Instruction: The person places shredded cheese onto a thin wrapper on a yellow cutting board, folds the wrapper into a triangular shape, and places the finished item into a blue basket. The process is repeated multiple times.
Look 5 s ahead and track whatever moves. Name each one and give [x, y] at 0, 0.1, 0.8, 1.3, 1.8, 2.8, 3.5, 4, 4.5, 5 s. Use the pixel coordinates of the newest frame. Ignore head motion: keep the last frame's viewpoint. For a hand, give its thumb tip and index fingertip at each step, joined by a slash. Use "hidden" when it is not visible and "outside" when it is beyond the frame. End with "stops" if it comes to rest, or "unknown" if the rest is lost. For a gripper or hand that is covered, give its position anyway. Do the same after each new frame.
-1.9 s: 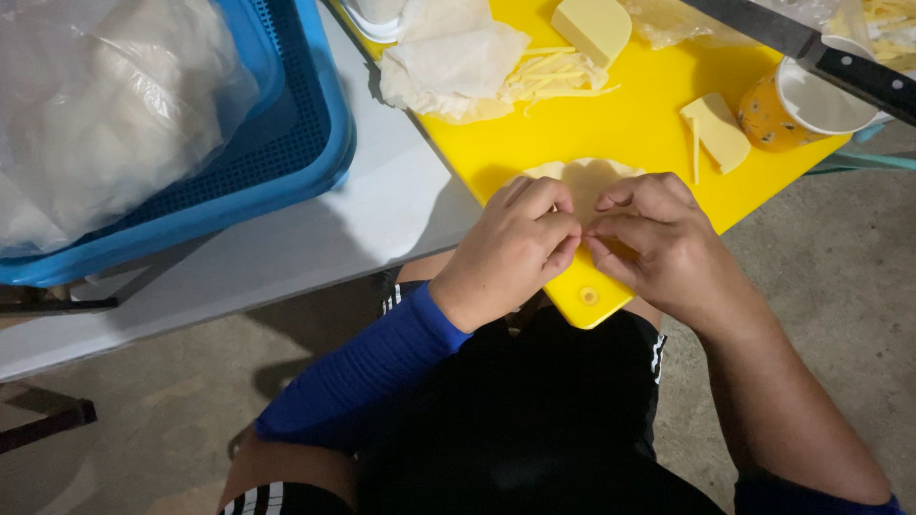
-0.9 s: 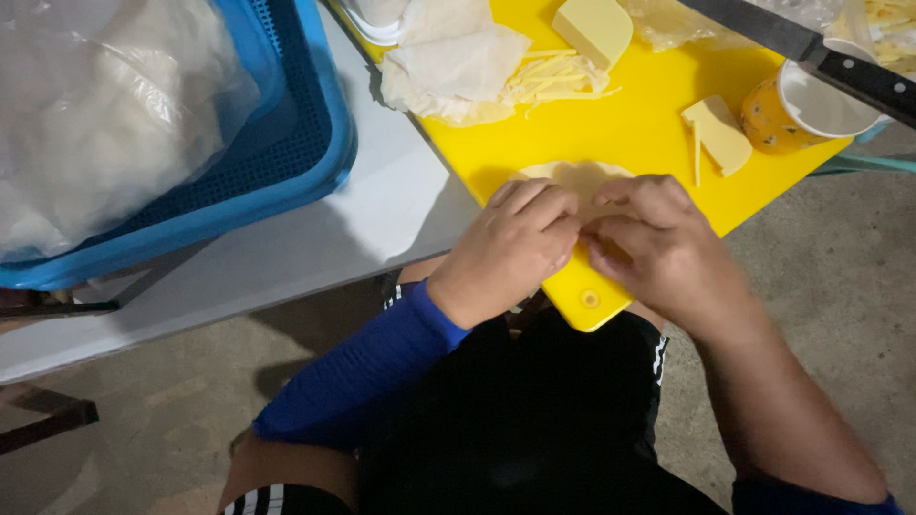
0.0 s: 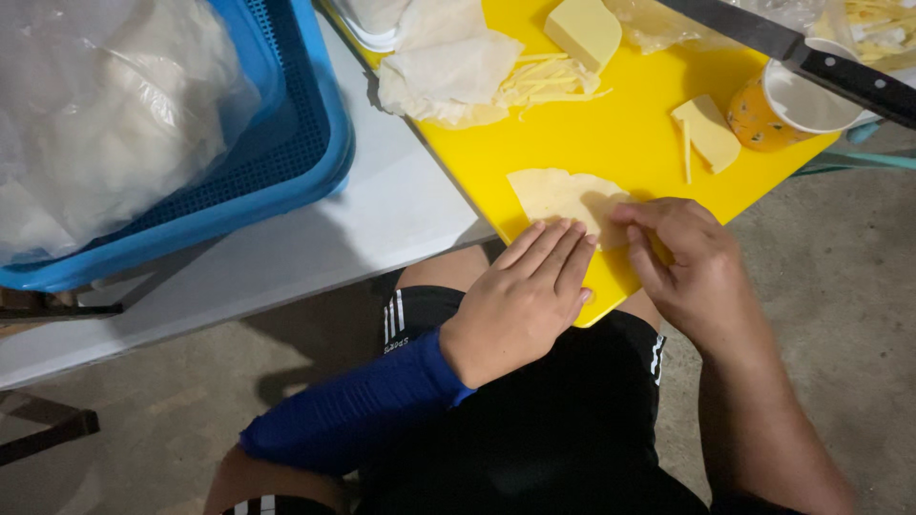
thin pale spring roll wrapper: [572, 205] [572, 203] [577, 192] [580, 186] [584, 194] [536, 187] [562, 204] [570, 214] [567, 216] [555, 216]
left hand: [587, 296]/[586, 236] [590, 295]/[588, 236] [608, 296]/[600, 219] [609, 297]/[603, 213] [622, 308]/[608, 204] [646, 311]/[621, 163] [576, 295]/[575, 235] [581, 298]/[574, 228] [582, 313]/[572, 235] [572, 318]/[571, 241]
right hand: [629, 233]/[624, 212] [633, 232]/[625, 215] [645, 231]/[641, 208] [646, 235]/[644, 207] [662, 230]/[657, 205] [624, 234]/[632, 207] [591, 256]/[595, 228] [792, 181]/[823, 144] [754, 138]/[799, 98] [563, 294]/[552, 199]

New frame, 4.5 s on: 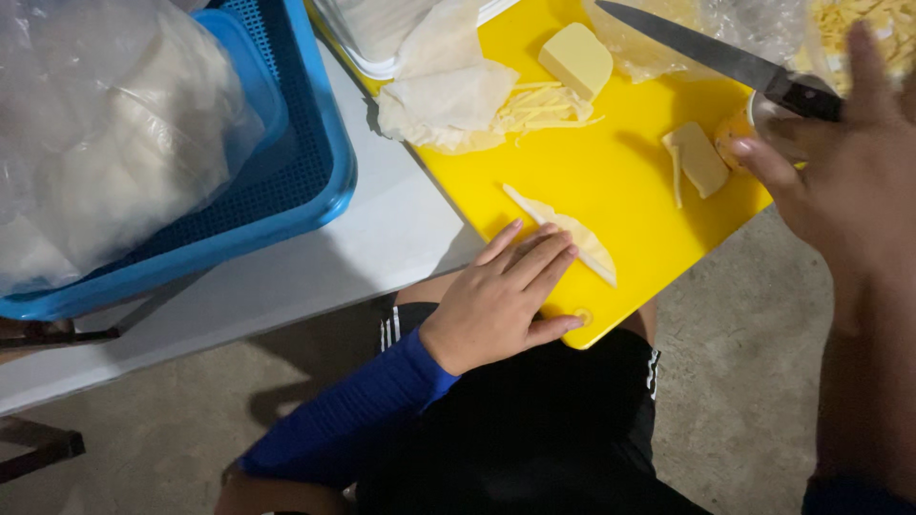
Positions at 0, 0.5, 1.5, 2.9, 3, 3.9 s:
thin pale spring roll wrapper: [564, 229] [552, 229] [561, 232] [583, 223] [586, 222] [603, 205]
left hand: [578, 325]/[569, 247] [569, 329]/[568, 254] [572, 328]/[570, 249] [607, 342]/[596, 221] [610, 343]/[599, 219] [646, 308]/[629, 176]
right hand: [745, 154]/[788, 116] [560, 306]/[549, 212] [576, 331]/[567, 222] [656, 226]/[646, 167] [660, 223]/[648, 167] [702, 221]/[674, 160]

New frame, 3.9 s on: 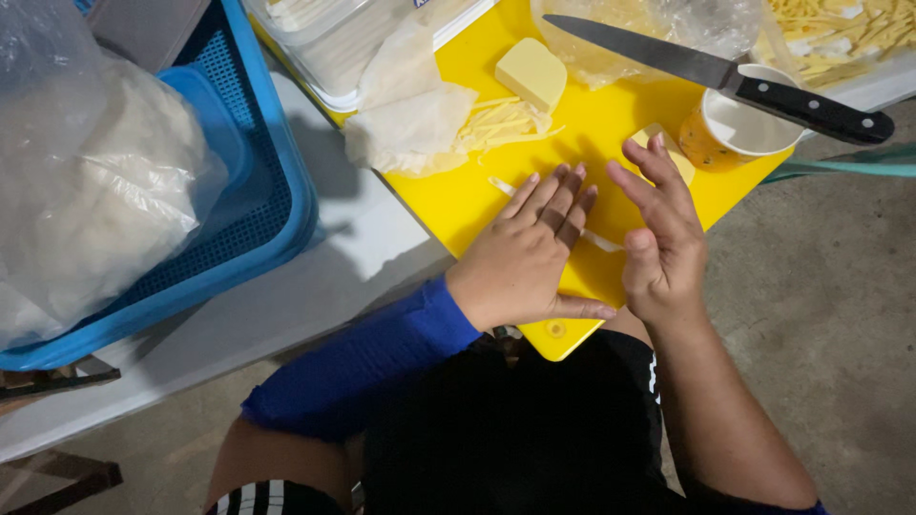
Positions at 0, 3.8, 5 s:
pile of thin white wrappers: [408, 114] [408, 114] [369, 59]
right hand: [634, 229]/[613, 170] [607, 213]/[622, 177] [593, 200]/[605, 169]

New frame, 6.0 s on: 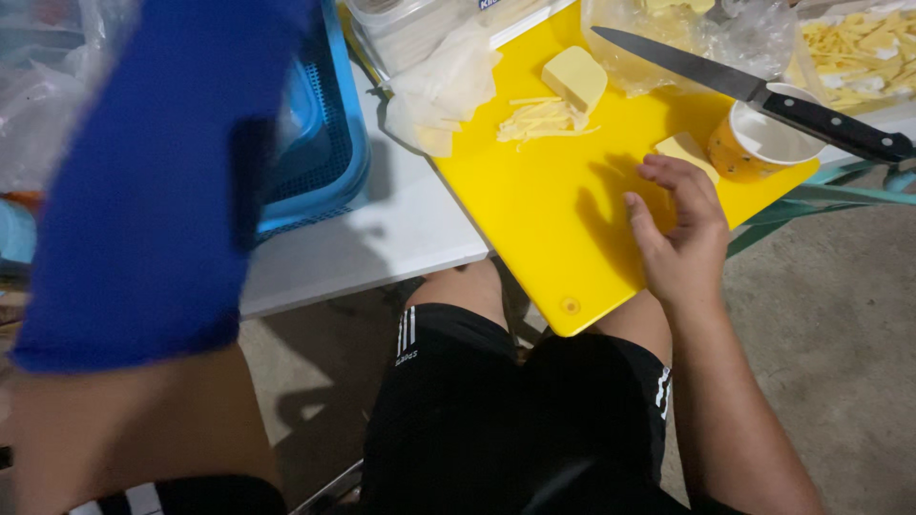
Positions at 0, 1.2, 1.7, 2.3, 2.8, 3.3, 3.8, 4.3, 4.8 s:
small strip of cheese: hidden [539, 110] [578, 208] [559, 286] hidden hidden hidden hidden hidden
left hand: [520, 82]/[515, 80] [506, 250]/[519, 240] [502, 250]/[513, 238] [528, 297]/[537, 286] [542, 298]/[547, 279] [548, 298]/[548, 284] [541, 298]/[549, 282] [544, 302]/[551, 290] [548, 304]/[547, 292]
right hand: [634, 200]/[647, 176] [564, 120]/[562, 109] [602, 219]/[597, 211] [588, 292]/[585, 270] [564, 297]/[565, 274] [570, 296]/[573, 275] [571, 295]/[579, 279] [572, 299]/[580, 281] [566, 306]/[570, 281]

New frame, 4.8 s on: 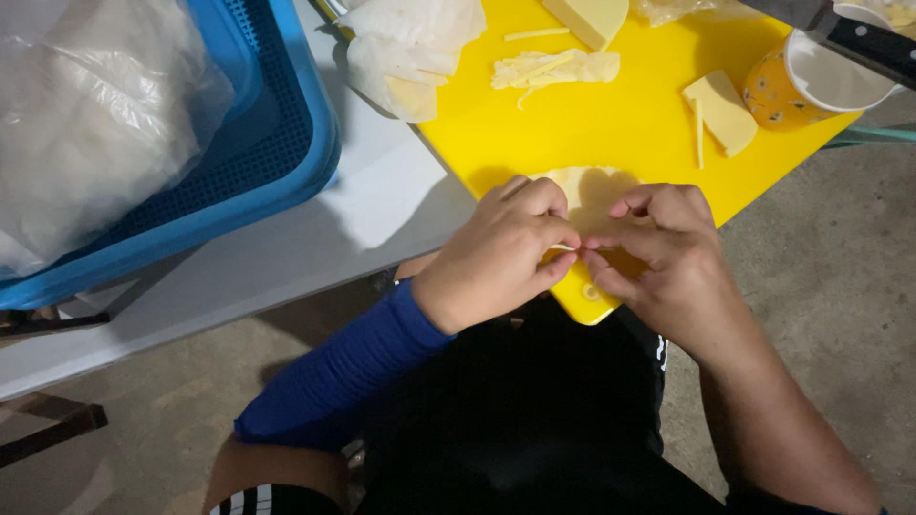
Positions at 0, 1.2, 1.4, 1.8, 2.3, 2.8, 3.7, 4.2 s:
thin pale spring roll wrapper: [585, 199] [578, 197] [577, 192] [578, 187] [575, 179] [566, 183] [584, 197] [575, 204]
left hand: [569, 264]/[568, 250] [579, 305]/[584, 238] [586, 302]/[582, 230] [599, 287]/[591, 215] [612, 289]/[591, 188] [609, 290]/[593, 183] [597, 292]/[583, 207] [588, 316]/[572, 223]
right hand: [587, 263]/[594, 236] [596, 274]/[595, 243] [596, 256]/[599, 219] [641, 232]/[639, 183] [608, 232]/[614, 203] [596, 236]/[597, 207] [797, 132]/[827, 102] [744, 154]/[763, 103]

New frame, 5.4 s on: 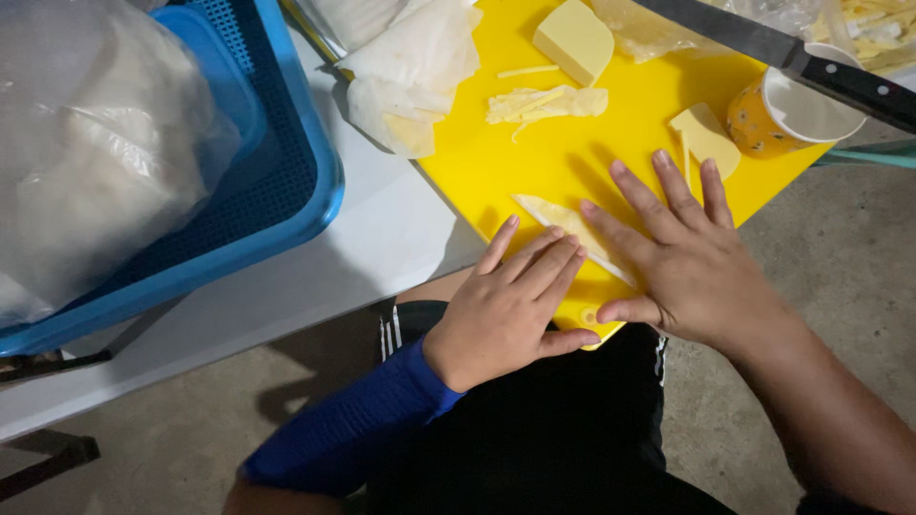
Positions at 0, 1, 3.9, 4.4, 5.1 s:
thin pale spring roll wrapper: [577, 233] [597, 222] hidden hidden hidden
pile of thin white wrappers: [411, 77] [411, 77] [411, 77] [411, 77] [405, 33]
left hand: [595, 339]/[575, 251] [634, 338]/[614, 204] unknown
right hand: [596, 331]/[579, 216] [714, 237]/[677, 136] [645, 184]/[659, 142] [635, 179]/[655, 138] [637, 159]/[660, 123]

